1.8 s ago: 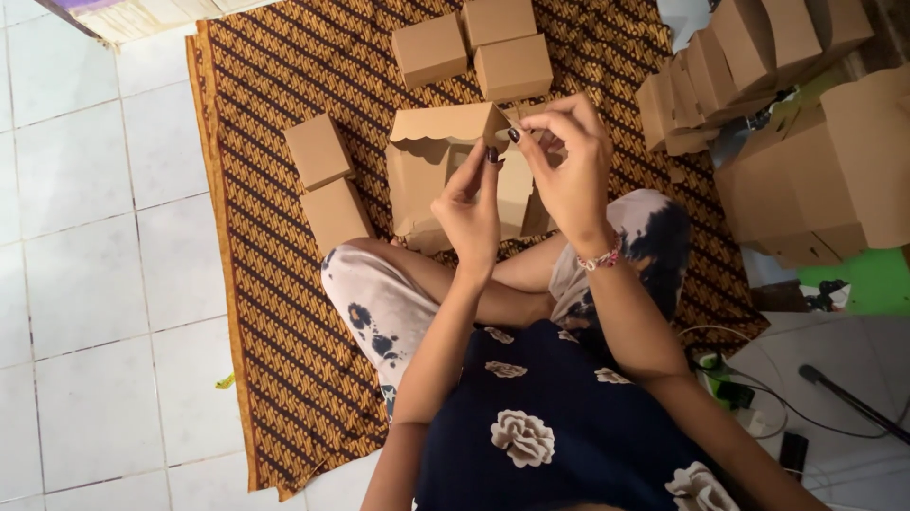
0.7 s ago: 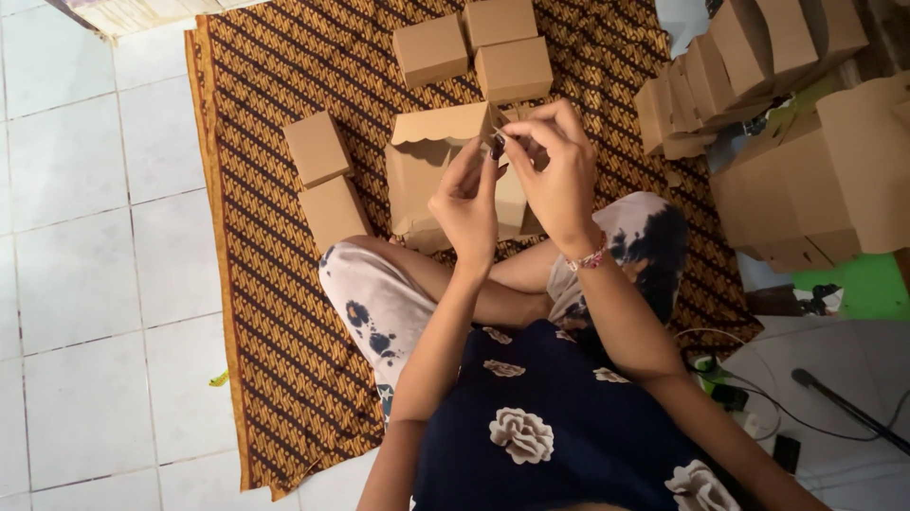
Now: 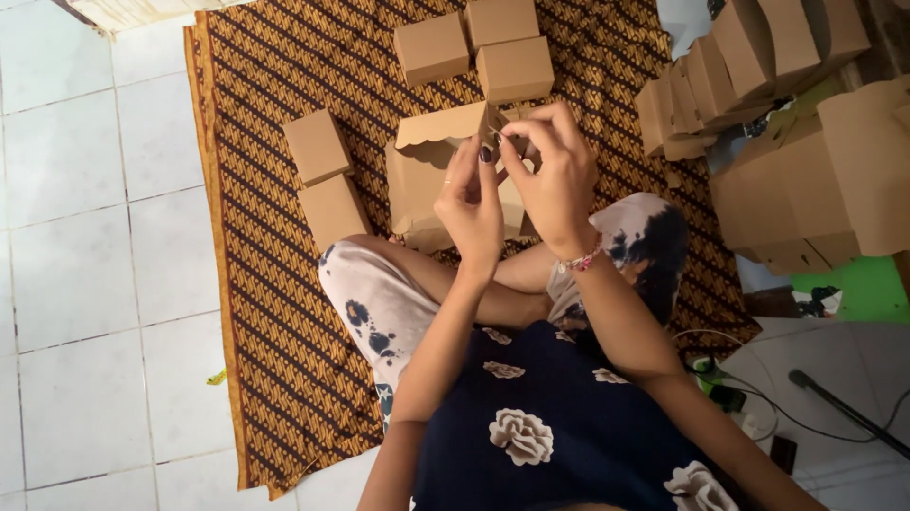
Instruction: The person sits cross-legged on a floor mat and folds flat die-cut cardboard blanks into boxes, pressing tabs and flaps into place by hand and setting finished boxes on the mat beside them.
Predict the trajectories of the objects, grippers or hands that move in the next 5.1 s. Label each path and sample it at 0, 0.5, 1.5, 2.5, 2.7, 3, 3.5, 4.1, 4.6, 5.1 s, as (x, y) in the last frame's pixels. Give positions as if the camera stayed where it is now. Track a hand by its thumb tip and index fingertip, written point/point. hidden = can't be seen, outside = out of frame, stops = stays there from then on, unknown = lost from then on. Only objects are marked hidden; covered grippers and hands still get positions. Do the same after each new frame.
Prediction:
brown cardboard box: (472, 153) (467, 149) (507, 122) (472, 130) (462, 135) (452, 144) (444, 145) (439, 150) (428, 150) (447, 145)
left hand: (483, 158)/(473, 134) (484, 166)/(470, 135) (377, 178)/(354, 145) (419, 183)/(443, 185) (414, 175)/(442, 179) (426, 172)/(451, 175) (409, 166)/(437, 169) (416, 171)/(447, 169) (413, 166)/(446, 156) (418, 174)/(435, 166)
right hand: (506, 136)/(507, 133) (490, 151)/(493, 147) (608, 100)/(606, 59) (574, 128)/(592, 75) (562, 141)/(559, 93) (538, 150)/(519, 114) (524, 159)/(497, 131) (511, 154)/(491, 126) (499, 165)/(471, 140) (491, 188)/(494, 160)

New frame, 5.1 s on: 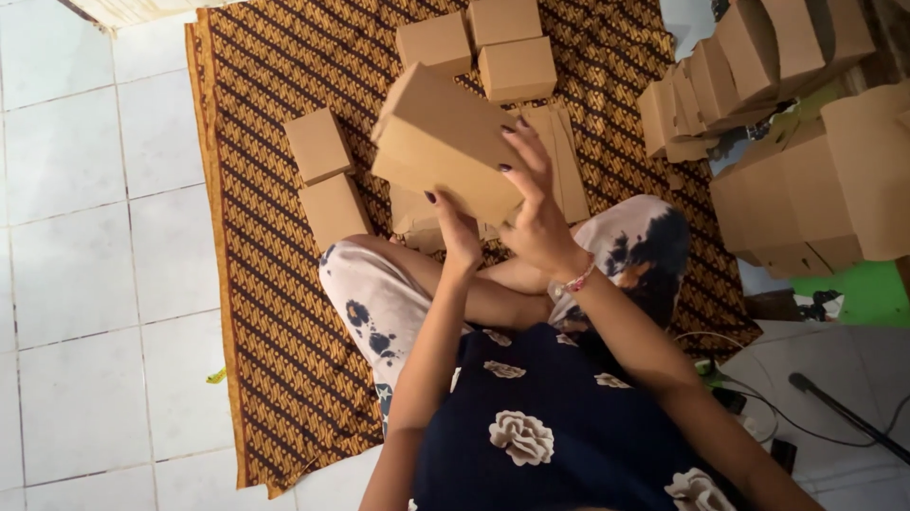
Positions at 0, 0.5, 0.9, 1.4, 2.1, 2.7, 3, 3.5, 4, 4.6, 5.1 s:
brown cardboard box: (449, 145) (469, 173) (466, 171) (471, 176) (462, 133) (431, 100) (437, 98) (446, 97) stops
left hand: (420, 174)/(436, 166) (406, 174)/(388, 145) (417, 170)/(383, 135) (421, 175)/(395, 140) (348, 232)/(332, 220) (350, 222)/(348, 227) (351, 218)/(349, 224) (355, 218)/(354, 222) (356, 220)/(354, 225) (369, 221)/(355, 214) (484, 282)/(480, 266)
right hand: (494, 189)/(498, 161) (539, 192)/(515, 195) (539, 194)/(554, 131) (537, 182)/(537, 143) (502, 130)/(508, 125) (460, 89)/(470, 89) (453, 92)/(482, 104) (458, 105)/(456, 127) (453, 115)/(462, 125) (545, 206)/(543, 194) (535, 210)/(556, 206)

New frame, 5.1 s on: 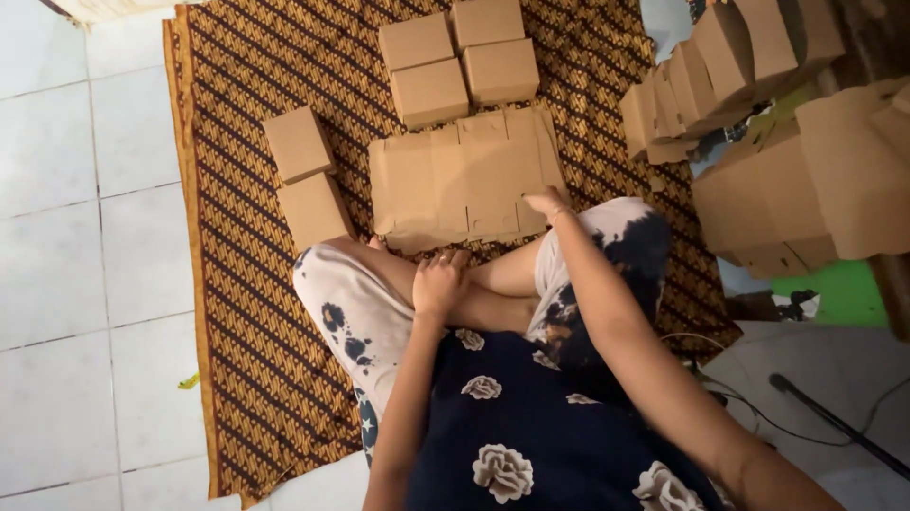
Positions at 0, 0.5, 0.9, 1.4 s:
right hand: (519, 197)/(540, 192) (522, 187)/(539, 183) (520, 173)/(528, 176) (514, 165)/(513, 168)

